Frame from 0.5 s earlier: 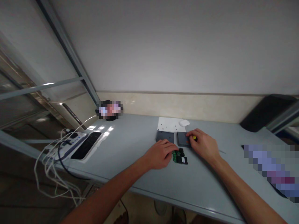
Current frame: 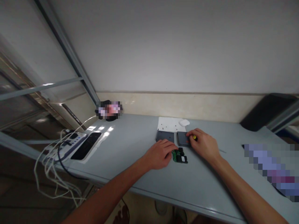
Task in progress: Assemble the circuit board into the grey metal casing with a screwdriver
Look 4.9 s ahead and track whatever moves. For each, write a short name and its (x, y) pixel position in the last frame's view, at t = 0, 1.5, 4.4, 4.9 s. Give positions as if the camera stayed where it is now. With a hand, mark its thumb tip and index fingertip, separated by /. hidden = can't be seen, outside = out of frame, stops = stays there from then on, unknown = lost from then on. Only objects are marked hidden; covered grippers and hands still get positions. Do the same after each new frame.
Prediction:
left hand: (171, 153)/(179, 152) (171, 153)/(179, 152) (206, 187)/(204, 187) (154, 143)/(160, 139)
right hand: (191, 136)/(187, 137) (191, 136)/(187, 137) (179, 123)/(180, 124) (193, 131)/(188, 132)

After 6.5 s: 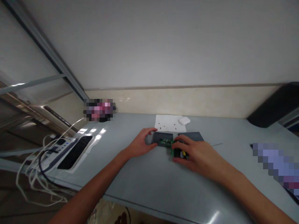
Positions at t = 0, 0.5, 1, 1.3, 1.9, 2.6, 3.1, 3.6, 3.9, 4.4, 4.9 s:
grey metal casing tray: (162, 139) (162, 145) (161, 148) (160, 149) (159, 149) (161, 152) (163, 152) (163, 148) stops
black and yellow screwdriver: (184, 153) (180, 153) (179, 154) (178, 156) (177, 155) (184, 147) (203, 132) (193, 129) (189, 131) (192, 129) (196, 126)
left hand: (156, 145)/(157, 130) (160, 154)/(161, 134) (158, 158)/(160, 137) (157, 159)/(158, 139) (156, 157)/(159, 139) (167, 166)/(168, 144) (175, 164)/(177, 146) (175, 157)/(175, 143) (175, 158)/(175, 144) (174, 157)/(173, 142) (174, 157)/(173, 142)
right hand: (176, 158)/(173, 150) (172, 155)/(170, 148) (171, 157)/(170, 151) (169, 158)/(169, 152) (169, 156)/(168, 150) (179, 146)/(173, 138) (196, 130)/(192, 121) (189, 131)/(189, 125) (187, 128)/(187, 127) (191, 124)/(191, 126) (192, 124)/(193, 123)

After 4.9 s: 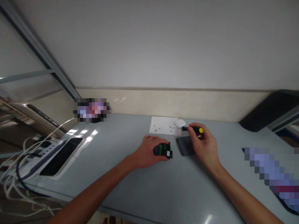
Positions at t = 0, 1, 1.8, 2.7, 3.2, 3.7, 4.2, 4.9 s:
green circuit board: (164, 150) (169, 146) stops
grey metal casing tray: (158, 150) (162, 146) (164, 148) stops
black and yellow screwdriver: (191, 129) (197, 131) (192, 134) (193, 135) (191, 129) (187, 133) stops
left hand: (168, 162)/(169, 145) (171, 149)/(169, 136) (167, 142)/(167, 142) (168, 145)/(168, 145) (167, 143)/(167, 144) (173, 155)/(172, 139) (173, 155)/(173, 141) (173, 155)/(168, 148)
right hand: (188, 128)/(189, 126) (197, 125)/(196, 128) (194, 126)/(192, 130) (193, 126)/(192, 130) (194, 125)/(191, 122) (185, 131)/(186, 126) (184, 132)/(184, 127) (182, 134)/(183, 128)

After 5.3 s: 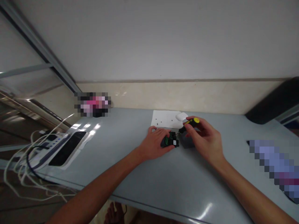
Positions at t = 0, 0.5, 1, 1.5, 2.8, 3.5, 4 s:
left hand: (175, 148)/(169, 140) (171, 141)/(169, 137) (169, 139)/(169, 138) (169, 138)/(168, 137) (169, 137)/(168, 137) (169, 138)/(167, 136) (173, 143)/(169, 135)
right hand: (185, 125)/(186, 120) (188, 123)/(189, 119) (191, 120)/(193, 118) (191, 120)/(192, 117) (189, 125)/(191, 120) (186, 128)/(188, 121) (189, 126)/(190, 119)

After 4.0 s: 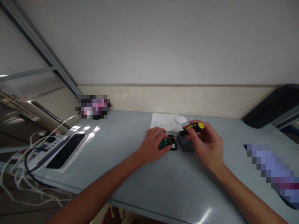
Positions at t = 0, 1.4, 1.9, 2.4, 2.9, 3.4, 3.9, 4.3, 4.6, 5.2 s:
black and yellow screwdriver: (190, 130) (184, 129) (183, 125) (183, 126) (183, 127) (184, 127) (184, 127) (185, 129) (182, 127) (186, 128)
right hand: (187, 130)/(188, 123) (180, 129)/(181, 124) (175, 116)/(177, 112) (188, 117)/(186, 119) (189, 119)/(189, 119) (192, 115)/(187, 118) (195, 113)/(186, 117) (186, 121)/(189, 124) (190, 114)/(181, 118) (195, 112)/(185, 119)

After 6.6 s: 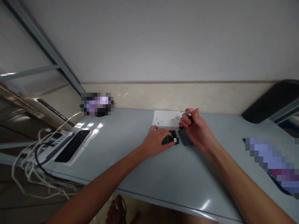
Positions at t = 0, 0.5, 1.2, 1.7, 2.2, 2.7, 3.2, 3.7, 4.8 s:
black and yellow screwdriver: (185, 122) (186, 126) (187, 124) (182, 125) (183, 125) (184, 122) (205, 115) hidden (185, 119)
left hand: (175, 144)/(171, 138) (175, 144)/(171, 138) (175, 143)/(172, 138) (174, 143)/(172, 138) (175, 143)/(172, 138) (175, 144)/(172, 138) (174, 144)/(173, 139) (158, 125)/(161, 126) (160, 126)/(161, 127)
right hand: (193, 109)/(189, 114) (186, 116)/(192, 118) (186, 116)/(191, 121) (184, 118)/(184, 121) (183, 117)/(184, 120) (180, 115)/(180, 119) (210, 104)/(207, 108) unknown

